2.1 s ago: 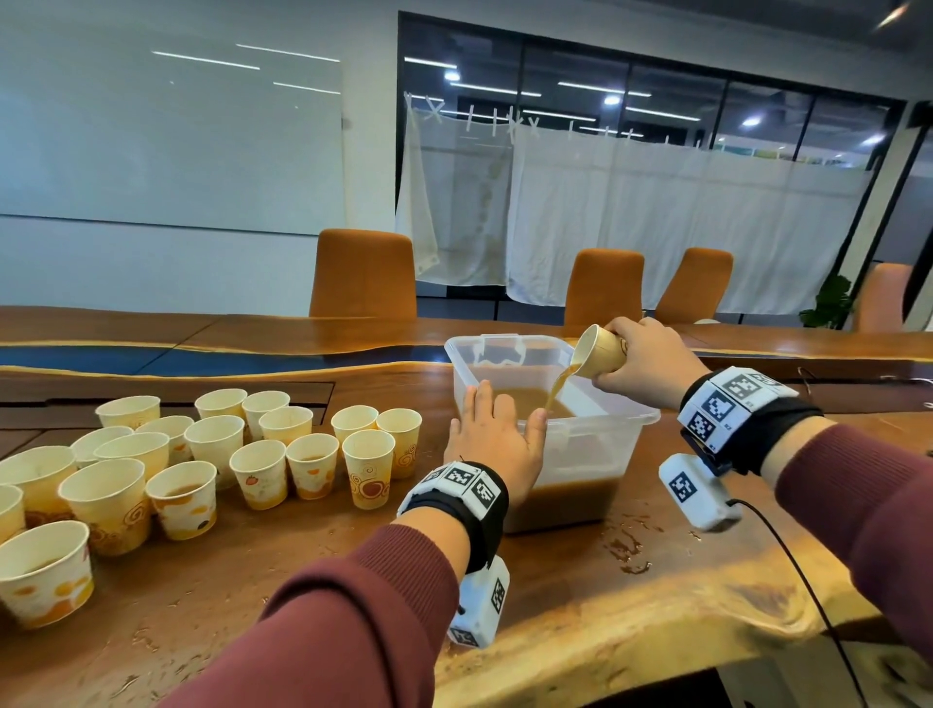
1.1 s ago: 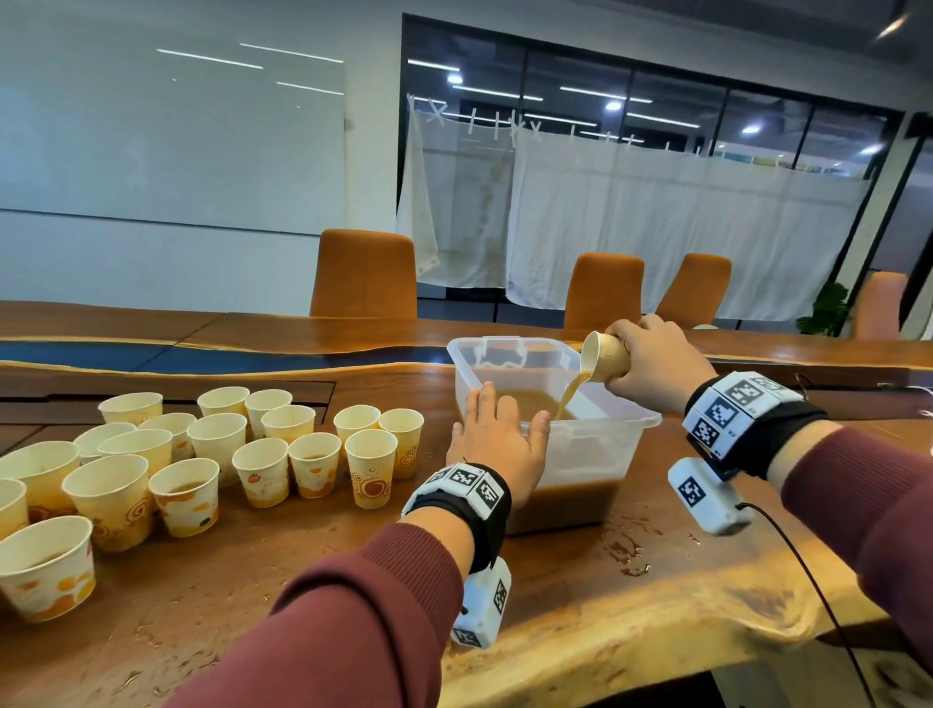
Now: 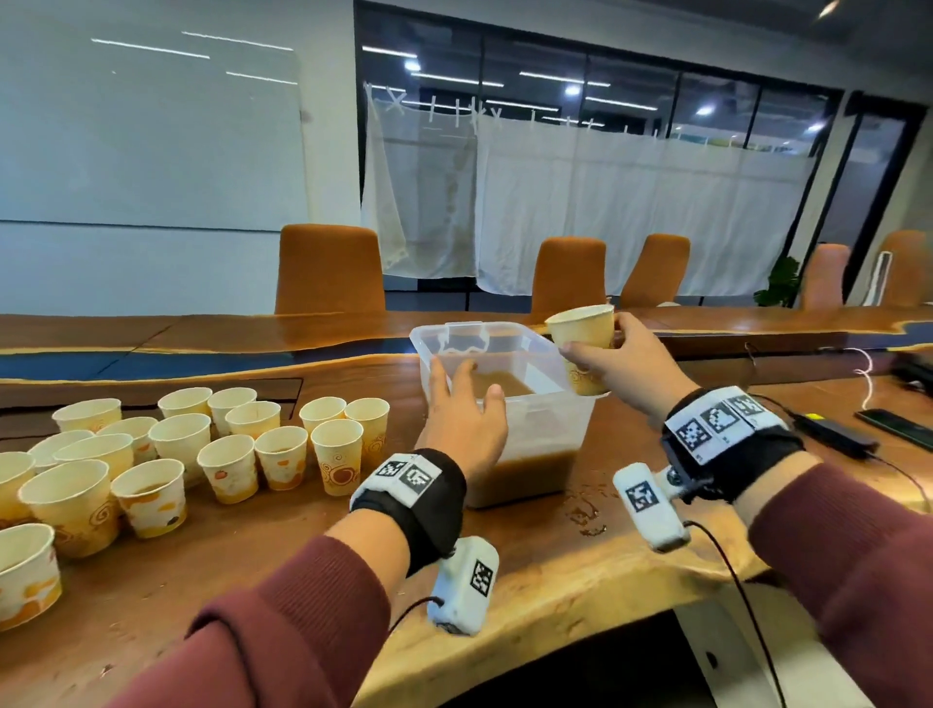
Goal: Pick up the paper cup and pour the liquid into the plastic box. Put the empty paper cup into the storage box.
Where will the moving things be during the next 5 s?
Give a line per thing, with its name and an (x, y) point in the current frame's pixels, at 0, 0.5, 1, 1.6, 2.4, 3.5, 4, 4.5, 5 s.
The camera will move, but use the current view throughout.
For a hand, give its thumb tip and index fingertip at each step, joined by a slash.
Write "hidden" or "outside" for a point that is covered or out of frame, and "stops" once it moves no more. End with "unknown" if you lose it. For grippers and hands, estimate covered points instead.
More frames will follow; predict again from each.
yellow paper cup with swirl print: (585, 347) (518, 611) outside outside outside stops
yellow paper cup with swirl print: (338, 457) (338, 457) (338, 457) (338, 457) (338, 457) (427, 417) (563, 343) (580, 317) (568, 321)
left hand: (500, 384)/(477, 361) (460, 628)/(485, 611) outside outside (327, 473)/(339, 478) (379, 383)/(391, 409) (512, 362)/(466, 344) (554, 397)/(456, 359) (552, 397)/(455, 357)
right hand: (563, 345)/(585, 328) (501, 616)/(514, 581) outside outside (370, 464)/(371, 469) (387, 444)/(409, 399) (537, 351)/(553, 324) (554, 331)/(578, 302) (561, 354)/(577, 321)

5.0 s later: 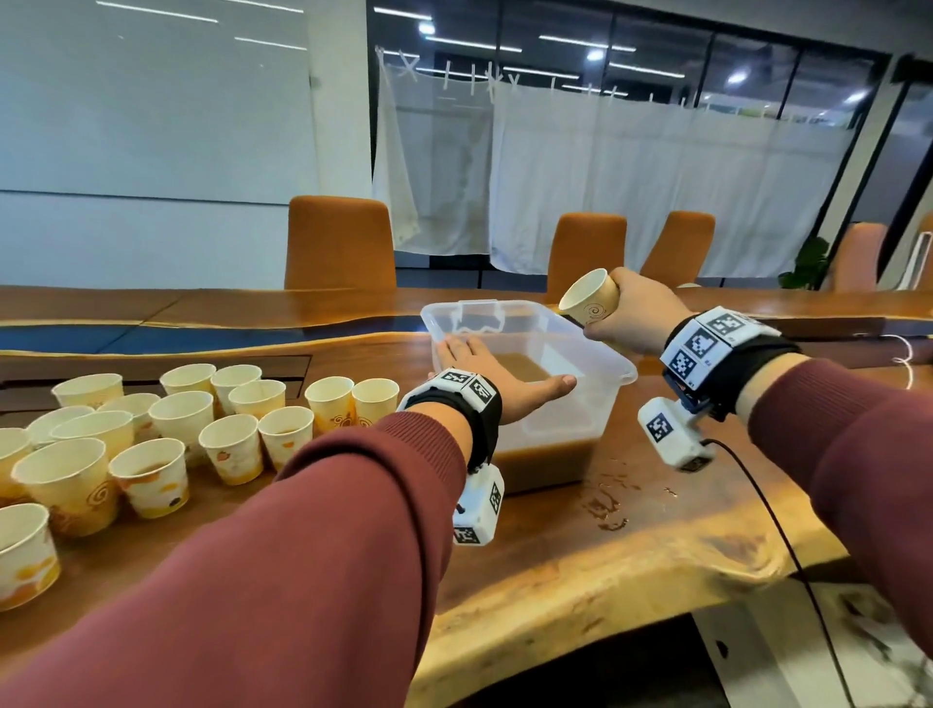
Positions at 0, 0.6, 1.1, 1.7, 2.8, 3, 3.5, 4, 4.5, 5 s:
yellow paper cup with swirl print: (592, 299) (596, 306) (601, 304) (604, 306) (575, 317) (589, 311) (552, 470) outside stops
left hand: (575, 382)/(468, 337) (573, 383)/(468, 339) (573, 382)/(470, 338) (572, 383)/(475, 340) (571, 382)/(473, 340) (573, 367)/(488, 330) (439, 426)/(509, 452) outside outside (396, 653)/(426, 656)
right hand: (583, 335)/(602, 299) (595, 339)/(605, 305) (599, 333)/(610, 297) (609, 334)/(613, 295) (605, 326)/(568, 295) (576, 342)/(597, 307) (524, 469)/(544, 435) outside outside (468, 646)/(457, 660)

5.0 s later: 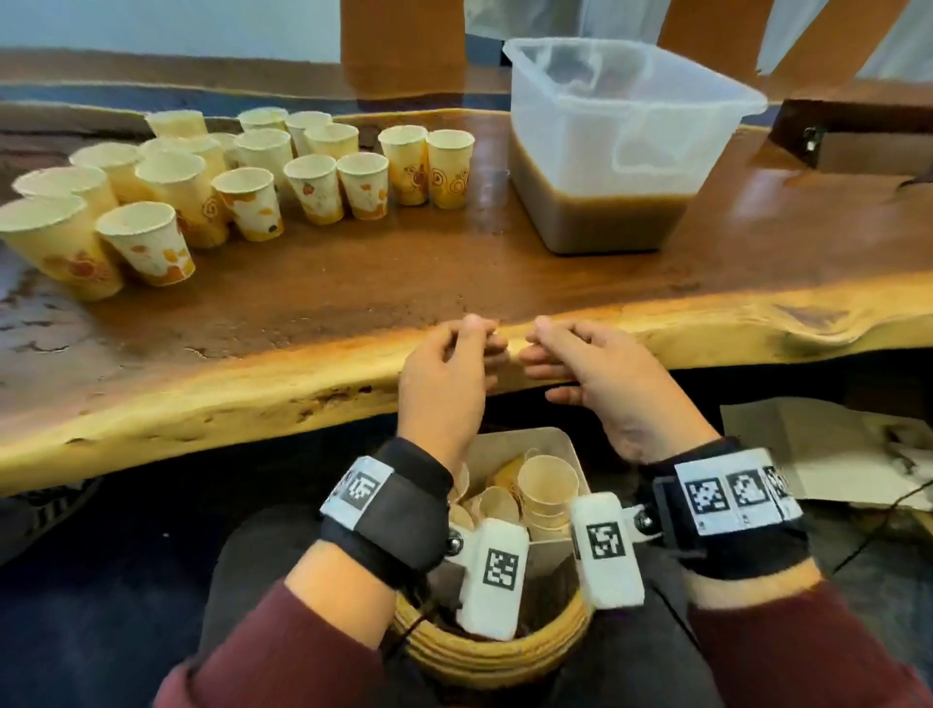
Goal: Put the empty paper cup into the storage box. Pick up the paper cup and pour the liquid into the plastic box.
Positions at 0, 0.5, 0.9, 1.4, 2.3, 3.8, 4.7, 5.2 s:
yellow paper cup with swirl print: (449, 168) (449, 168) (452, 159) (461, 178) (537, 29) (566, 13) (576, 10) (576, 25)
left hand: (473, 320)/(498, 329) (430, 158)/(422, 168) (447, 133)/(446, 150) (473, 141)/(443, 157) (581, 24)/outside (581, 44)/outside (583, 41)/outside (568, 40)/outside
right hand: (537, 320)/(524, 338) (453, 156)/(447, 171) (434, 179)/(446, 156) (436, 180)/(453, 153) (682, 67)/(711, 75) (689, 86)/(728, 62) stops

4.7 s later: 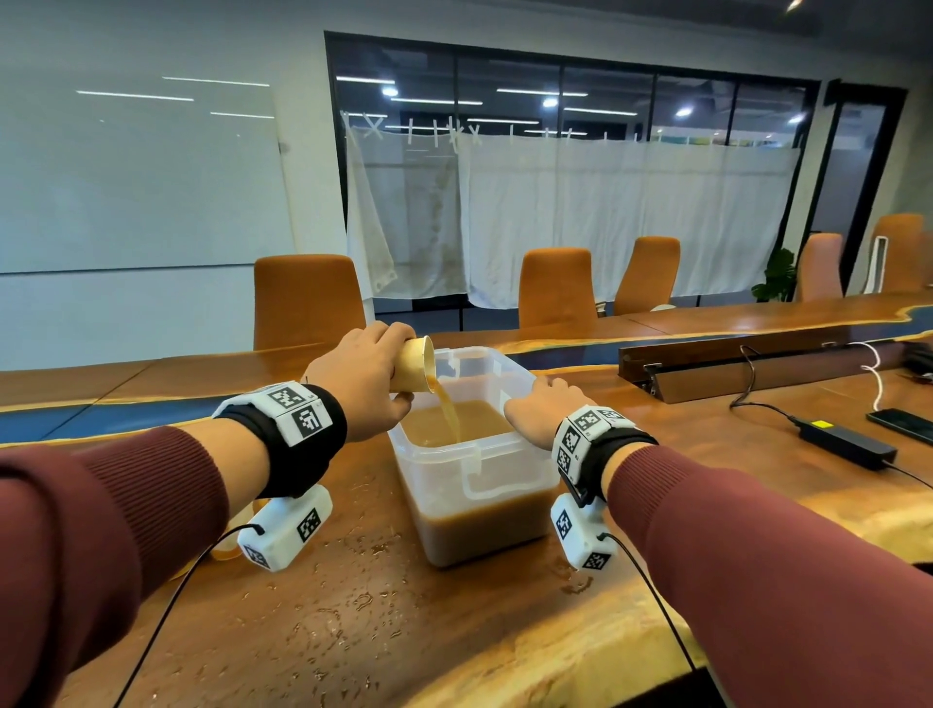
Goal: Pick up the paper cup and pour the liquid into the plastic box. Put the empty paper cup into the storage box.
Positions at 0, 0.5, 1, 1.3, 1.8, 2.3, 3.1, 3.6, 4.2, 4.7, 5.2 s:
yellow paper cup with swirl print: (413, 365) (416, 373) (421, 369) (367, 375) (383, 603) outside outside stops
small white paper cup with orange spots: (225, 521) (225, 521) (225, 521) (225, 521) (225, 521) (225, 521) (225, 521) (225, 521) (227, 509) (248, 536) (263, 481)
left hand: (415, 399)/(414, 341) (404, 396)/(418, 344) (411, 401)/(425, 347) (388, 402)/(352, 362) (390, 645)/(353, 588) outside outside (244, 615)/(265, 605) (206, 537)/(218, 526) (253, 563)/(228, 544) (275, 503)/(224, 486)
right hand: (517, 408)/(547, 379) (519, 405)/(547, 379) (518, 407)/(545, 384) (517, 397)/(530, 382) (441, 604)/(402, 623) outside outside (338, 591)/(307, 605) (227, 538)/(222, 532) (239, 562)/(241, 550) (277, 506)/(258, 497)

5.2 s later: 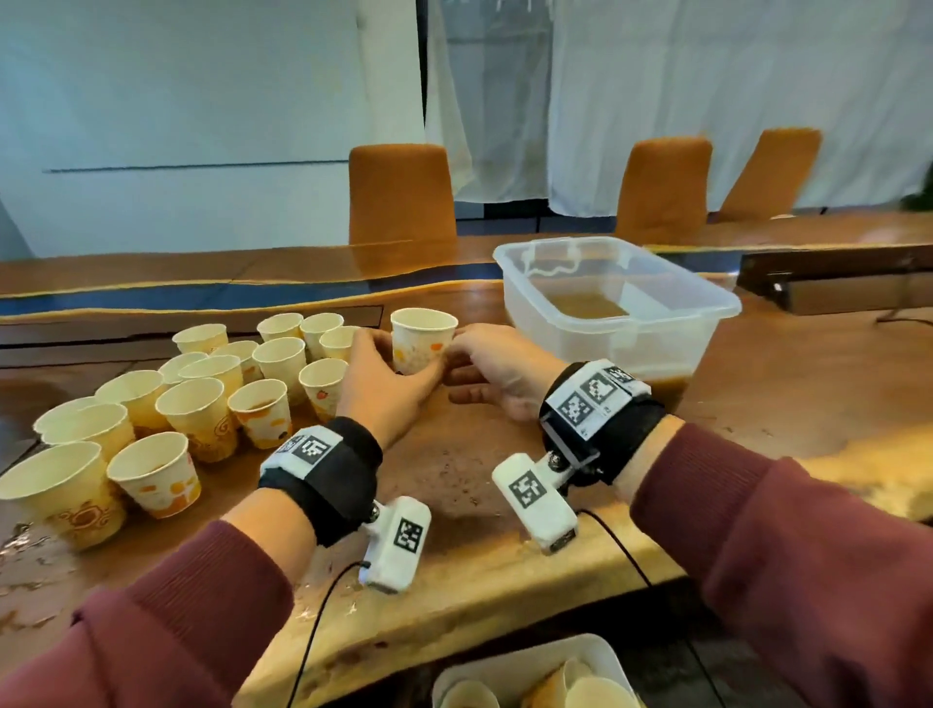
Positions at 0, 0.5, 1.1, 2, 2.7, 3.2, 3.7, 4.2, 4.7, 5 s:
small white paper cup with orange spots: (421, 340) (534, 259) (558, 237) (551, 234) (557, 245) (558, 249) (575, 261) (586, 248) (530, 254) (506, 361)
left hand: (447, 354)/(399, 337) (570, 277)/(518, 248) (588, 262)/(548, 223) (568, 267)/(551, 216) (566, 273)/(559, 223) (563, 276)/(564, 223) (556, 273)/(587, 220) (566, 274)/(592, 218) (563, 267)/(524, 240) (545, 358)/(501, 334)
right hand: (447, 358)/(427, 350) (681, 260)/(695, 253) (672, 285)/(688, 277) (673, 285)/(691, 277) (674, 285)/(689, 275) (673, 283)/(690, 275) (675, 286)/(689, 279) (675, 284)/(688, 278) (700, 258)/(701, 282) (717, 372)/(686, 375)

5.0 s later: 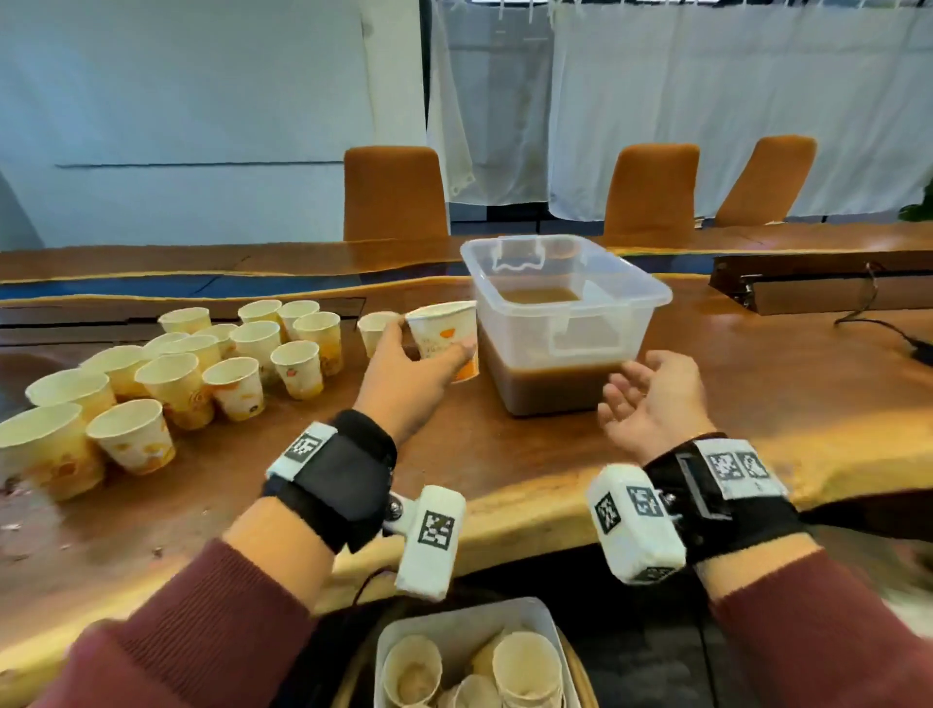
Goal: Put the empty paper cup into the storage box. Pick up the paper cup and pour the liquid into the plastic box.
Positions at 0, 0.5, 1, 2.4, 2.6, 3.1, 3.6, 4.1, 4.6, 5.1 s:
small white paper cup with orange spots: (445, 340) (472, 609) (520, 653) hidden hidden hidden hidden hidden hidden hidden
white paper cup with orange patches: (235, 388) (235, 388) (235, 388) (231, 381) (234, 382) (285, 400) (390, 292) (462, 252) (495, 241) (502, 241)
left hand: (469, 334)/(436, 314) (500, 633)/(465, 582) (551, 687)/(506, 622) (254, 400)/(238, 383) (253, 389)/(226, 379) (302, 414)/(270, 396) (412, 304)/(381, 281) (483, 265)/(453, 241) (511, 264)/(489, 225) (512, 267)/(494, 223)
right hand: (636, 354)/(612, 358) (517, 584)/(493, 584) (548, 628)/(533, 615) (247, 372)/(238, 380) (245, 375)/(235, 385) (286, 385)/(284, 395) (483, 231)/(474, 247) (588, 268)/(631, 262) (592, 279)/(633, 264) (596, 282)/(632, 268)

